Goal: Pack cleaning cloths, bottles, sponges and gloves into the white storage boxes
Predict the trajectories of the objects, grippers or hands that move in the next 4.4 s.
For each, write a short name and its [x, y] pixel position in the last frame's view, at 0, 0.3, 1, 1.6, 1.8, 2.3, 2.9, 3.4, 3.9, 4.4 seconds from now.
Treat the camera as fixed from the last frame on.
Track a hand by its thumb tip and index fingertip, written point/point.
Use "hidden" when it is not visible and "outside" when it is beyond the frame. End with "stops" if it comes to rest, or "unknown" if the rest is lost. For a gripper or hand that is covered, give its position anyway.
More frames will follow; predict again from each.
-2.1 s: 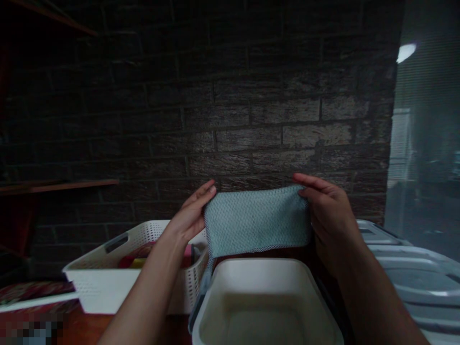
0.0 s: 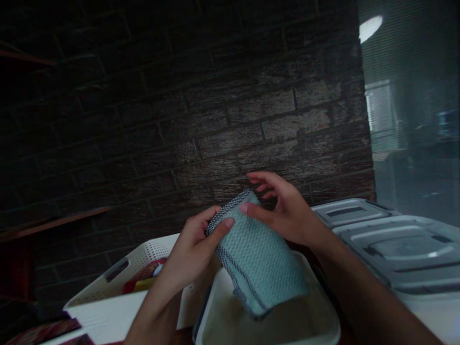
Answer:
teal cleaning cloth: [257, 257] [250, 270] [254, 267] [247, 268] [247, 267] [248, 269] [252, 268] [250, 247] [251, 248] [269, 243]
left hand: [235, 223]/[238, 224] [236, 218]/[236, 216] [245, 225]/[239, 211] [241, 223]/[232, 215] [242, 224]/[232, 215] [240, 215]/[238, 208] [242, 218]/[241, 211] [248, 221]/[240, 218] [240, 218]/[239, 226] [256, 238]/[248, 249]
right hand: [242, 209]/[243, 184] [247, 208]/[242, 204] [243, 214]/[239, 215] [250, 215]/[249, 224] [249, 215]/[246, 218] [246, 213]/[240, 208] [248, 212]/[244, 218] [265, 189]/[262, 191] [267, 186]/[265, 188] [285, 171]/[285, 172]

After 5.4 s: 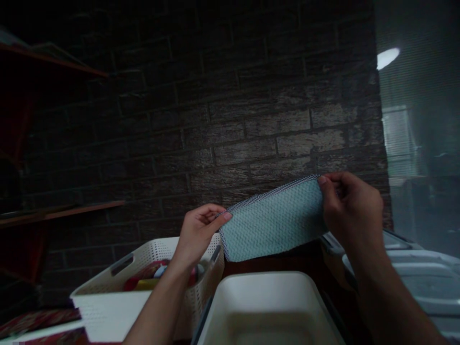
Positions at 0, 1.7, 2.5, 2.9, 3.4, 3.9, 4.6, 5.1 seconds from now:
teal cleaning cloth: [274, 220] [294, 267] [260, 284] [252, 273] [257, 272] [257, 273] [271, 278] [272, 241]
left hand: [232, 215]/[228, 213] [241, 215]/[242, 212] [256, 237]/[257, 243] [239, 222]/[238, 227] [238, 218]/[239, 225] [237, 215]/[239, 219] [274, 253]/[266, 236] [245, 233]/[246, 239]
right hand: [321, 179]/[320, 182] [272, 207]/[276, 223] [262, 237]/[262, 243] [267, 231]/[268, 239] [270, 215]/[268, 224] [271, 211]/[264, 207] [270, 216]/[274, 226] [294, 189]/[302, 205]

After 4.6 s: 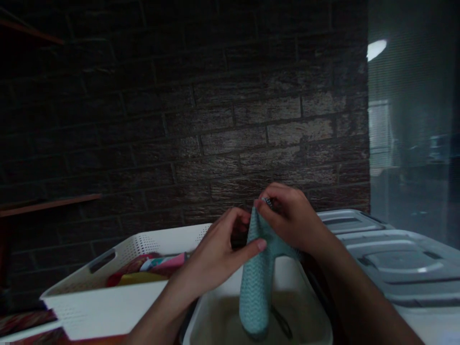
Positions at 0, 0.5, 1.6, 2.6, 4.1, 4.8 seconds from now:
teal cleaning cloth: [259, 264] [261, 229] [261, 217] [246, 271] [260, 273] [259, 261]
left hand: [262, 240]/[255, 224] [234, 222]/[234, 228] [224, 212]/[218, 196] [237, 220]/[238, 219] [246, 227]/[249, 221] [231, 212]/[233, 215]
right hand: [259, 203]/[263, 213] [284, 176]/[291, 192] [286, 175]/[285, 179] [255, 198]/[255, 191] [249, 215]/[246, 224] [253, 196]/[251, 203]

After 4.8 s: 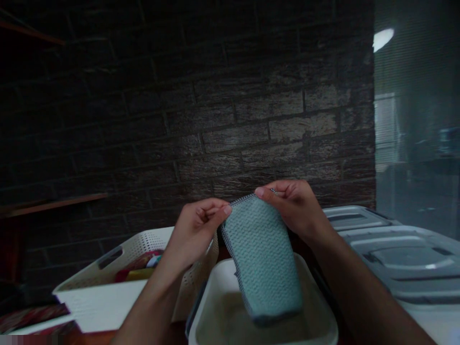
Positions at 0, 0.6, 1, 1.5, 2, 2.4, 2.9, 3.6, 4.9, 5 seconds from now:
teal cleaning cloth: [262, 257] [251, 258] [249, 268] [229, 240] [228, 211] [222, 204] [222, 199] [236, 208] [236, 201] [237, 200]
left hand: [234, 208]/[235, 211] [230, 209]/[235, 211] [219, 200]/[223, 202] [178, 188]/[182, 188] [174, 187]/[178, 191] [170, 188]/[174, 189] [166, 186]/[170, 187] [182, 187]/[186, 192] stops
right hand: [256, 192]/[253, 199] [242, 208]/[252, 224] [237, 217]/[251, 231] [246, 225]/[250, 224] unknown

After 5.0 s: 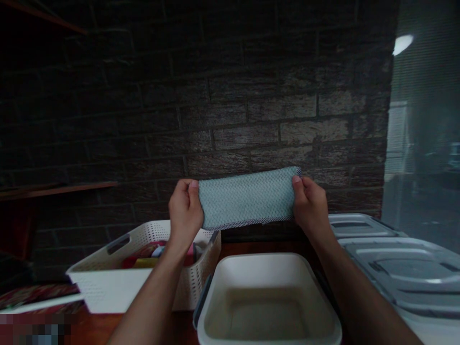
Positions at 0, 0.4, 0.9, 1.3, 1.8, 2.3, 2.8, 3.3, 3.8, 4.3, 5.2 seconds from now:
teal cleaning cloth: [248, 199] [246, 201] [247, 205] [248, 202] [246, 199] [252, 223] [261, 241] [259, 248] [258, 259] [257, 271] [264, 262]
left hand: [195, 184]/[199, 190] [191, 184]/[197, 191] [194, 181]/[199, 189] [193, 182]/[196, 189] [193, 183]/[197, 184] [212, 208]/[212, 208] [206, 240]/[209, 235] [213, 239]/[211, 242] [213, 254]/[213, 253] [221, 255]/[219, 259] [213, 254]/[209, 222]
right hand: [296, 178]/[300, 196] [294, 180]/[296, 195] [293, 177]/[294, 196] [303, 176]/[302, 193] [295, 180]/[296, 194] [303, 195]/[308, 213] [316, 210]/[322, 229] [316, 227]/[312, 235] [308, 231]/[311, 244] [293, 241]/[306, 258] [316, 253]/[312, 244]

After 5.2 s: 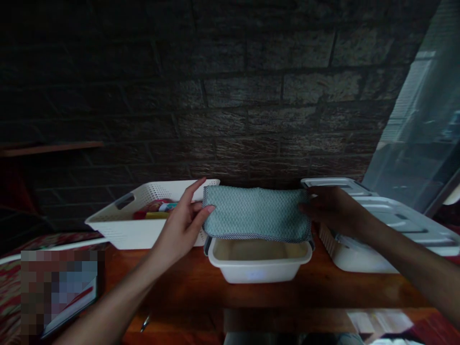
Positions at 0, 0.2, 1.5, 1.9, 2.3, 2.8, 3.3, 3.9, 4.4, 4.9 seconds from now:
teal cleaning cloth: [257, 214] [258, 208] [267, 228] [274, 229] [279, 226] [279, 229] [284, 235] [297, 228] [294, 221] [292, 221]
left hand: [214, 208]/[207, 183] [223, 195]/[223, 178] [264, 203]/[264, 198] [268, 211]/[263, 193] [271, 206]/[265, 213] [273, 206]/[273, 203] [278, 208]/[278, 215] [281, 216]/[277, 225] [273, 224]/[269, 218] [264, 223]/[261, 231]
right hand: [300, 207]/[299, 201] [292, 213]/[291, 200] [275, 200]/[268, 199] [275, 203]/[272, 209] [279, 199]/[275, 201] [281, 199]/[272, 198] [286, 207]/[279, 212] [295, 198]/[298, 206] [302, 182]/[305, 190] [303, 176]/[307, 184]

